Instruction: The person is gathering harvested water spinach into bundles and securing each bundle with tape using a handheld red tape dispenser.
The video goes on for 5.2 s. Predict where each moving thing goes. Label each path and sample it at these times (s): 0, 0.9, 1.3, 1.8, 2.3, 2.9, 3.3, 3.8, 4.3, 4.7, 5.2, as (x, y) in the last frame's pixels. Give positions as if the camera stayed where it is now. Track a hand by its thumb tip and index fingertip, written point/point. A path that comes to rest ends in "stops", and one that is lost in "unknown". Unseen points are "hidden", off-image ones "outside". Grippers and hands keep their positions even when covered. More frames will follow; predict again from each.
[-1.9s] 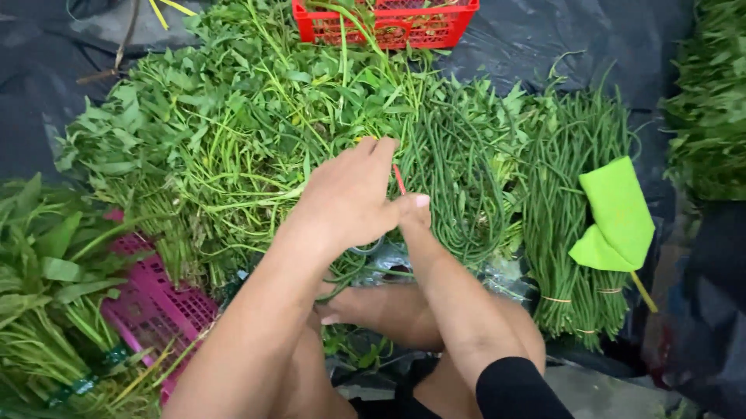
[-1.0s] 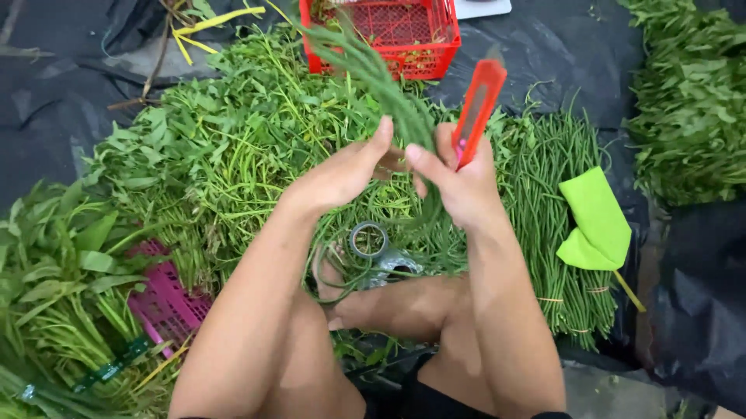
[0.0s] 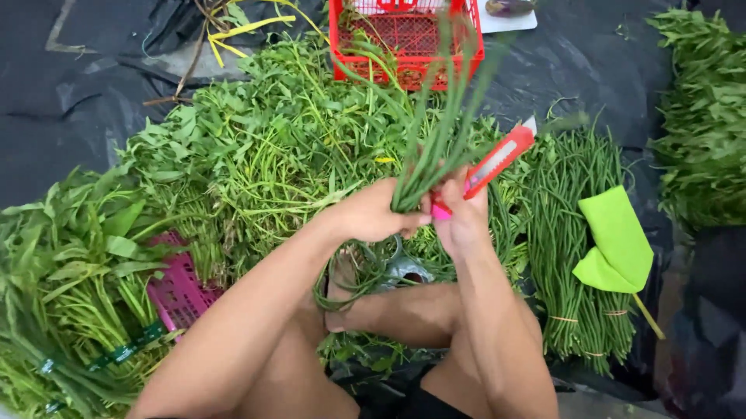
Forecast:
bunch of green long beans: (408, 196) (415, 191) (398, 180) (356, 175) (405, 202) (400, 188) (387, 179) (299, 147) (208, 142) (355, 160) (389, 178)
red utility knife: (490, 166) (461, 163) (440, 170) (459, 169) (492, 161) (494, 158) (498, 155) (543, 157) (570, 166) (446, 163) (457, 160)
left hand: (428, 220)/(424, 222) (420, 168)/(416, 184) (412, 182)/(412, 191) (378, 140)/(374, 151) (421, 221)/(406, 226) (426, 187)/(424, 200) (408, 174)/(412, 189) (322, 100)/(290, 125) (187, 80)/(212, 98) (374, 129)/(392, 151) (426, 149)/(423, 175)
right hand: (450, 182)/(454, 178) (400, 206)/(429, 203) (381, 211)/(404, 201) (415, 168)/(411, 173) (434, 167)/(462, 193) (437, 163)/(463, 187) (442, 159)/(462, 183) (492, 146)/(502, 167) (528, 140)/(530, 156) (402, 178)/(407, 164) (408, 173)/(422, 171)

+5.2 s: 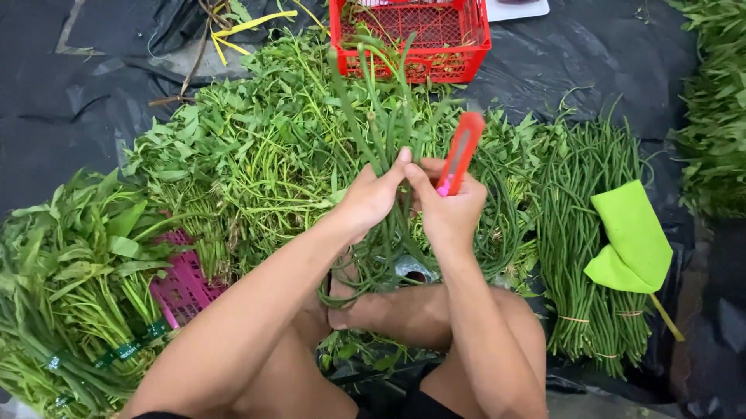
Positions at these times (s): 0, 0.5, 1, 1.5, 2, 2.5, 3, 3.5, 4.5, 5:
bunch of green long beans: (389, 175) (385, 169) (398, 178) (378, 165) (381, 165) (407, 187) (363, 166) (244, 172) (218, 213) (297, 168)
red utility knife: (459, 155) (431, 163) (473, 146) (420, 163) (450, 154) (443, 154) (457, 140) (405, 209) (411, 179) (487, 146)
green printed tape roll: (386, 243) (386, 243) (386, 243) (386, 243) (386, 243) (386, 243) (386, 243) (386, 243) (390, 214) (391, 174)
left hand: (425, 144)/(424, 171) (406, 151)/(415, 185) (428, 173)/(428, 208) (392, 137)/(406, 158) (395, 133)/(409, 167) (423, 197)/(424, 204) (390, 161)/(377, 157) (269, 118)/(252, 128) (204, 138)/(218, 164) (330, 141)/(328, 155)
right hand: (409, 169)/(423, 167) (407, 172)/(410, 167) (445, 153)/(450, 154) (400, 180)/(404, 184) (423, 169)/(423, 172) (401, 188)/(420, 176) (432, 151)/(430, 156) (407, 226)/(407, 226) (396, 203)/(412, 198) (461, 157)/(466, 136)

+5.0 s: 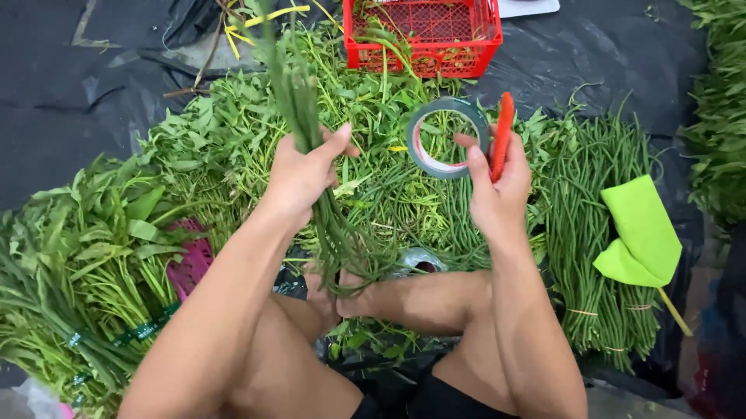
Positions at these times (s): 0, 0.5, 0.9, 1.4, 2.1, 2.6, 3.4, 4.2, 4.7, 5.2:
bunch of green long beans: (312, 157) (339, 149) (353, 157) (368, 164) (368, 165) (362, 152) (325, 147) (365, 166) (385, 186) (377, 182)
red utility knife: (501, 137) (491, 159) (484, 161) (492, 165) (492, 166) (498, 169) (500, 193) (432, 196) (428, 203) (465, 180)
green printed tape roll: (448, 137) (433, 153) (449, 143) (464, 138) (454, 141) (460, 140) (463, 177) (410, 210) (409, 225) (430, 190)
left hand: (345, 130)/(343, 145) (383, 138)/(356, 150) (403, 163)/(369, 156) (415, 178)/(383, 171) (403, 177)/(389, 174) (396, 162)/(382, 156) (346, 148)/(342, 140) (376, 182)/(389, 183) (390, 209)/(397, 203) (425, 169)/(413, 202)
right hand: (476, 147)/(479, 127) (462, 168)/(467, 145) (472, 164)/(461, 150) (478, 164)/(477, 144) (469, 167)/(477, 142) (472, 175)/(492, 138) (472, 206)/(456, 199) (399, 201)/(402, 169) (395, 212)/(389, 201) (425, 194)/(426, 189)

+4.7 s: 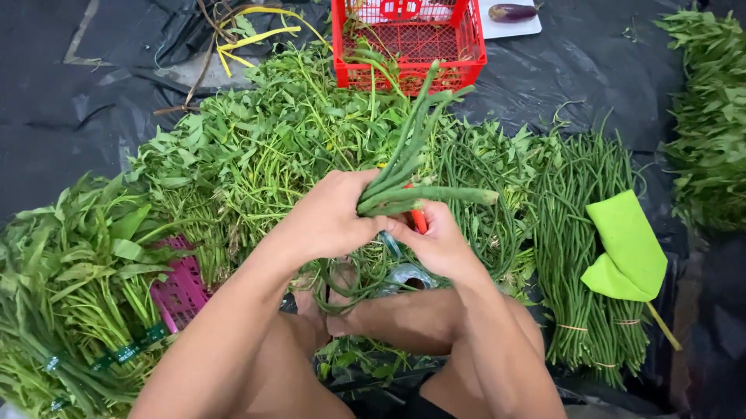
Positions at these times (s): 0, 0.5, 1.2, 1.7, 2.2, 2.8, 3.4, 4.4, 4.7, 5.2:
bunch of green long beans: (373, 200) (365, 197) (346, 189) (393, 205) (405, 202) (395, 193) (209, 155) (358, 167) (407, 193) (416, 199)
red utility knife: (417, 215) (453, 193) (478, 195) (486, 196) (496, 192) (509, 193) (556, 182) (441, 220) (480, 201) (482, 189)
green printed tape roll: (390, 241) (402, 211) (416, 222) (436, 190) (451, 189) (450, 183) (485, 191) (403, 251) (432, 213) (428, 219)
left hand: (378, 223)/(385, 217) (411, 184)/(400, 215) (381, 186)/(378, 198) (422, 215)/(420, 235) (431, 209)/(432, 225) (425, 178)/(428, 191) (153, 86)/(209, 117) (403, 145)/(376, 154) (434, 245)/(427, 213) (451, 223)/(431, 218)
right hand: (385, 225)/(379, 214) (415, 206)/(415, 201) (433, 206)/(441, 210) (446, 205)/(454, 183) (453, 187)/(456, 186) (464, 188)/(469, 184) (509, 170)/(517, 186) (405, 225)/(448, 244) (434, 207)/(445, 206) (441, 205)/(451, 200)

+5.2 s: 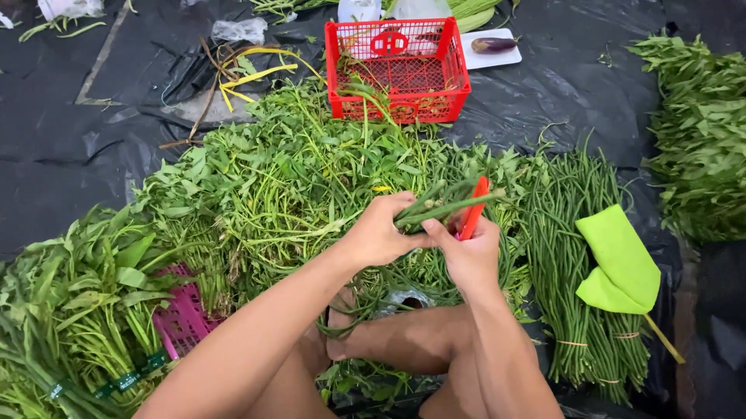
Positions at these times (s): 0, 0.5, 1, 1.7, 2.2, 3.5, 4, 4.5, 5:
bunch of green long beans: (408, 219) (405, 211) (412, 217) (346, 179) (344, 178) (433, 225) (429, 230) (432, 224) (369, 193)
red utility knife: (472, 208) (470, 214) (487, 208) (500, 215) (527, 201) (518, 212) (492, 208) (507, 207) (474, 207)
green printed tape roll: (421, 238) (417, 243) (432, 241) (453, 224) (473, 215) (466, 211) (458, 219) (447, 237) (435, 227)
left hand: (441, 242)/(422, 237) (438, 232)/(427, 224) (442, 219)/(412, 242) (356, 144)/(370, 171) (342, 141)/(360, 159) (448, 246)/(440, 230) (442, 254)/(417, 244) (432, 233)/(431, 228) (381, 187)/(379, 192)
right hand: (433, 224)/(443, 219) (444, 210)/(441, 213) (437, 212)/(449, 210) (457, 202)/(467, 203) (482, 189)/(491, 190) (473, 193)/(503, 209) (443, 203)/(472, 195) (457, 198)/(484, 196) (446, 210)/(448, 203)

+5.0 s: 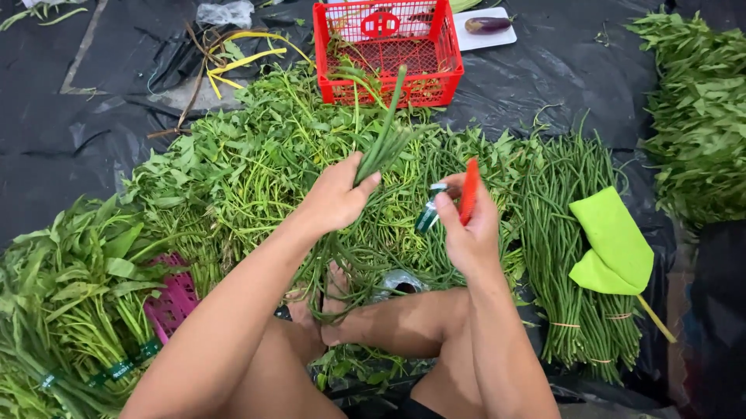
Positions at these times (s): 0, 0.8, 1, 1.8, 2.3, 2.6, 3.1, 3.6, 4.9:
bunch of green long beans: (361, 180) (383, 190) (386, 194) (397, 203) (394, 207) (396, 203) (395, 201) (384, 203) (391, 210)
red utility knife: (469, 192) (458, 207) (455, 205) (434, 200) (436, 194) (433, 195) (431, 199) (427, 197) (430, 216)
green printed tape roll: (429, 213) (403, 230) (408, 233) (404, 243) (407, 244) (407, 236) (399, 233) (395, 229) (385, 238)
left hand: (373, 173)/(372, 179) (398, 203)/(386, 197) (397, 205)/(387, 201) (395, 222)/(389, 197) (396, 207)/(396, 206) (396, 204)/(390, 205) (390, 210)/(385, 208) (371, 209)/(386, 186) (373, 207)/(394, 198)
right hand: (440, 196)/(441, 189) (420, 212)/(420, 205) (417, 209)/(416, 200) (402, 207)/(405, 211) (403, 208)/(408, 215) (399, 208)/(406, 217) (392, 207)/(403, 214) (398, 200)/(402, 215) (417, 199)/(411, 201)

